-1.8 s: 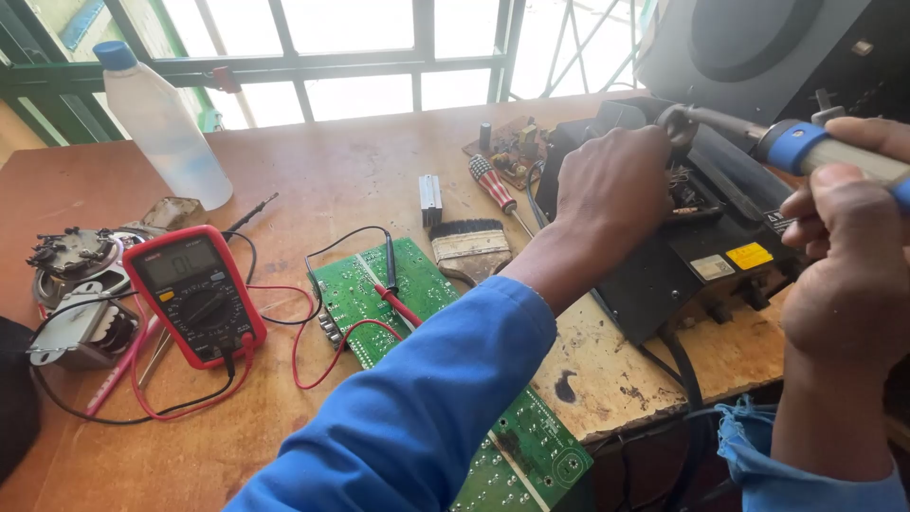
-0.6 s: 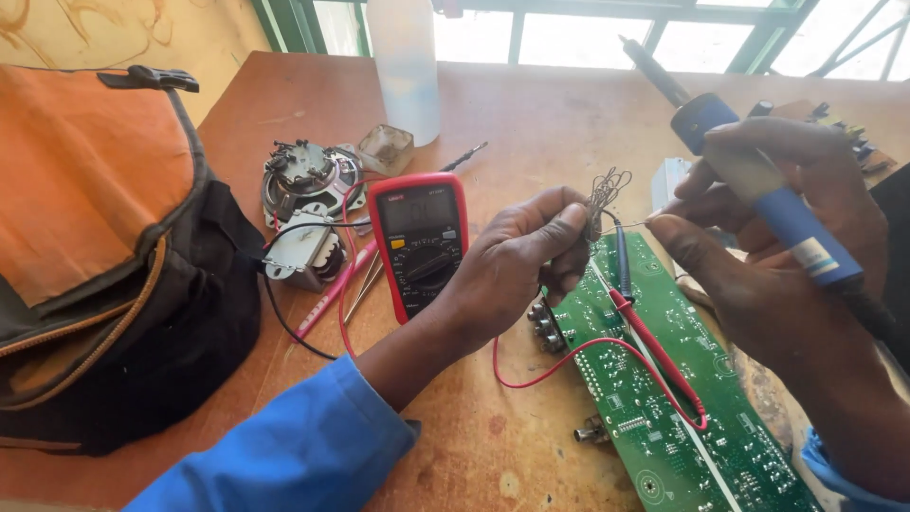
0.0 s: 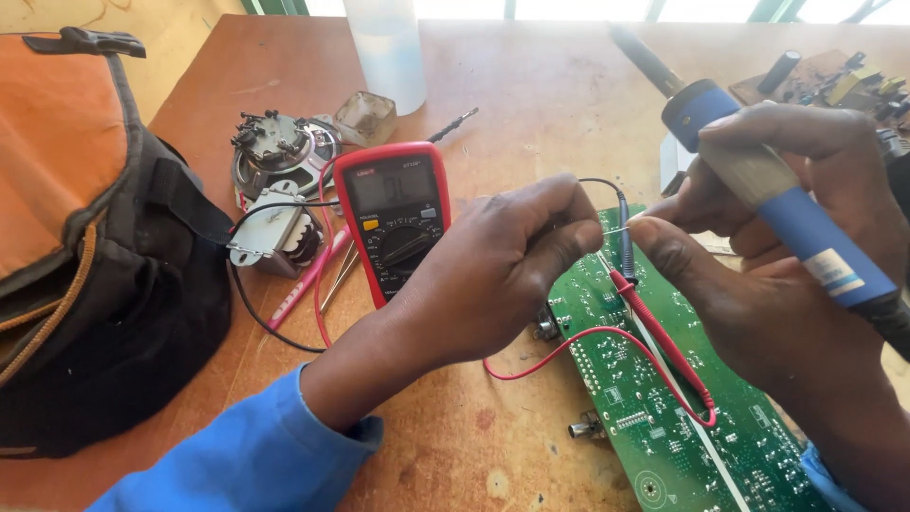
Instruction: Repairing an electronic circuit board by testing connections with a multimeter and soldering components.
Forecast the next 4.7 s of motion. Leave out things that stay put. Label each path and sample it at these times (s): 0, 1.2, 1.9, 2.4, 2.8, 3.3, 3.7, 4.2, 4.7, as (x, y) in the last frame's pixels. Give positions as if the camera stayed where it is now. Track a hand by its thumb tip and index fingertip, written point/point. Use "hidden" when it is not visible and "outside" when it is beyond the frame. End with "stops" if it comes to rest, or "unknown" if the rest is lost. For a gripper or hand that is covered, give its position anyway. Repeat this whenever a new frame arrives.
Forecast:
blue-handled soldering iron: (707, 119) (846, 53) (723, 138) (786, 272) (755, 263) (737, 256) (738, 250) stops
bundle of solder wire: (606, 232) (502, 166) hidden hidden hidden hidden hidden hidden hidden
red multimeter probe with lead: (647, 319) (630, 217) (633, 227) stops
left hand: (599, 229)/(581, 253) (481, 188)/(487, 201) (511, 250)/(533, 241) (498, 290)/(515, 278) (496, 293)/(512, 280) (508, 284)/(509, 278) stops
right hand: (628, 227)/(727, 127) (762, 128)/(751, 151) (772, 158)/(758, 120) (787, 234)/(802, 272) (792, 243)/(763, 237) (775, 244)/(741, 228) (777, 227)/(735, 227) (773, 206)/(760, 227) (773, 212)/(751, 230)

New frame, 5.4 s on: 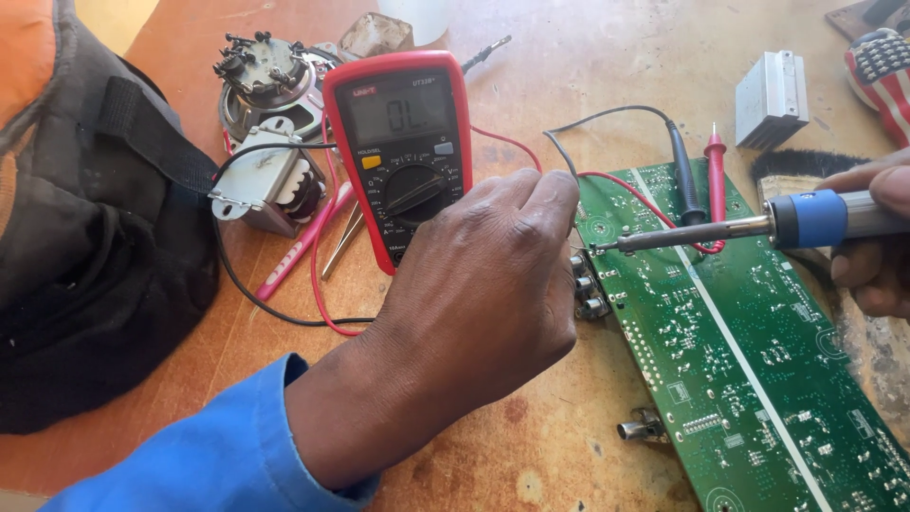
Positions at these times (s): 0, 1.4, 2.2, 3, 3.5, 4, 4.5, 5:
right hand: (871, 173)/(826, 193) (874, 151)/(822, 202) (878, 186)/(830, 200) (859, 184)/(823, 210) (862, 174)/(833, 211) (841, 194)/(809, 220) (868, 185)/(820, 208) (877, 160)/(829, 198)

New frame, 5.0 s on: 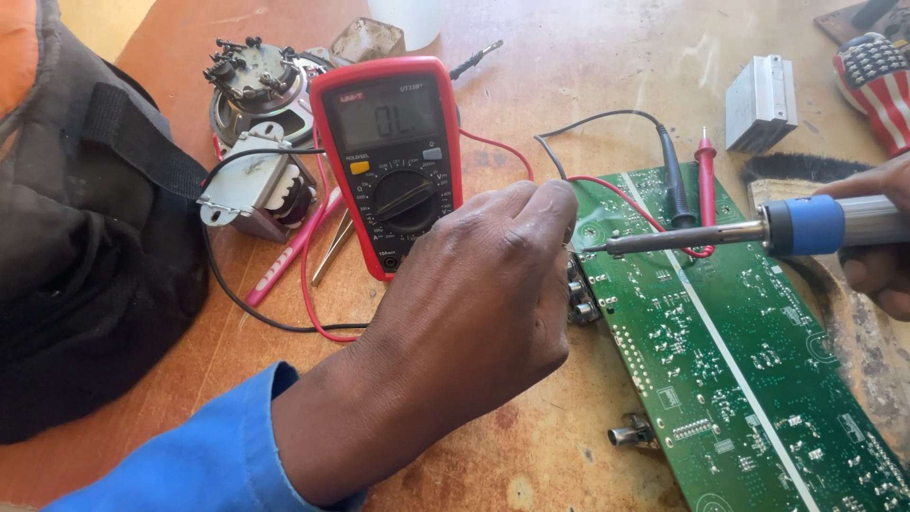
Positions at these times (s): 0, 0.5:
left hand: (554, 257)/(547, 258) (560, 275)/(548, 279)
right hand: (870, 163)/(823, 201) (837, 189)/(834, 246)

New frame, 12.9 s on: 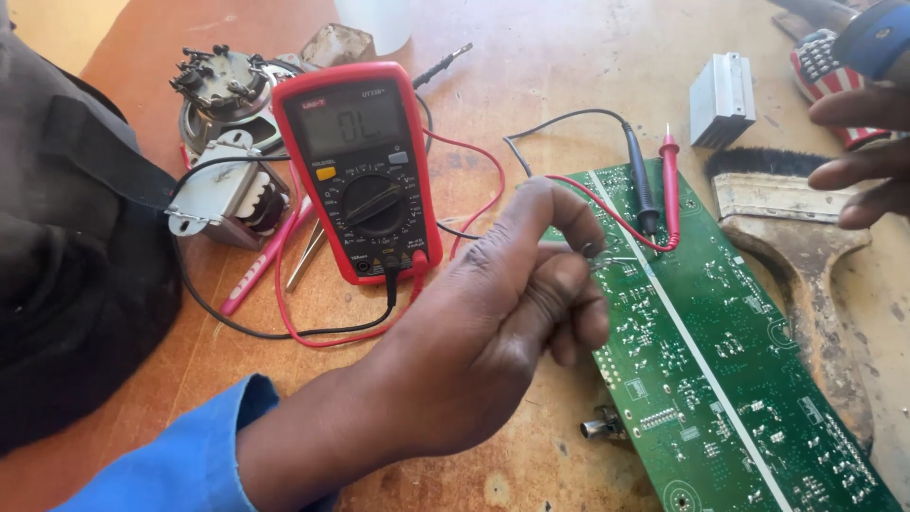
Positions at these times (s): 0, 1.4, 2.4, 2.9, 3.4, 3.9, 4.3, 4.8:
blue-handled soldering iron: (879, 37) (810, 115) (821, 107) (857, 306) (871, 385) (847, 393) (857, 394) (857, 397)
bundle of solder wire: (594, 259) (597, 318) (600, 295) (557, 401) (551, 410) (557, 421) (563, 422) (568, 421)
left hand: (579, 261)/(592, 267) (631, 365)/(650, 320) (635, 317)/(607, 326) (587, 398)/(566, 397) (571, 413)/(559, 410) (573, 422)/(571, 417) (577, 421)/(577, 416) (582, 422)/(582, 413)
right hand: outside/(823, 116) (697, 310)/(796, 239) (721, 280)/(822, 221) unknown

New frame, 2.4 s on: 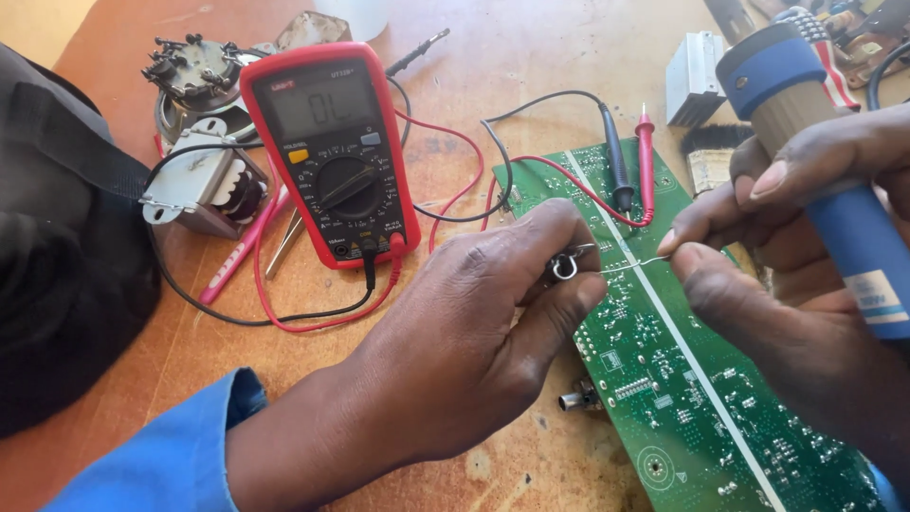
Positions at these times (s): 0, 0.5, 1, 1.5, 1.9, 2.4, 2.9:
blue-handled soldering iron: (772, 71) (825, 276) (846, 357) (822, 364) (832, 366) stops
bundle of solder wire: (567, 266) (524, 367) (521, 379) (528, 390) (534, 391) (539, 390) (542, 394)
left hand: (596, 282)/(572, 293) (552, 362)/(533, 364) (540, 381)/(529, 379) (544, 390)/(542, 386) (546, 389)/(548, 385) (552, 391)/(552, 382) (553, 390)/(558, 380)

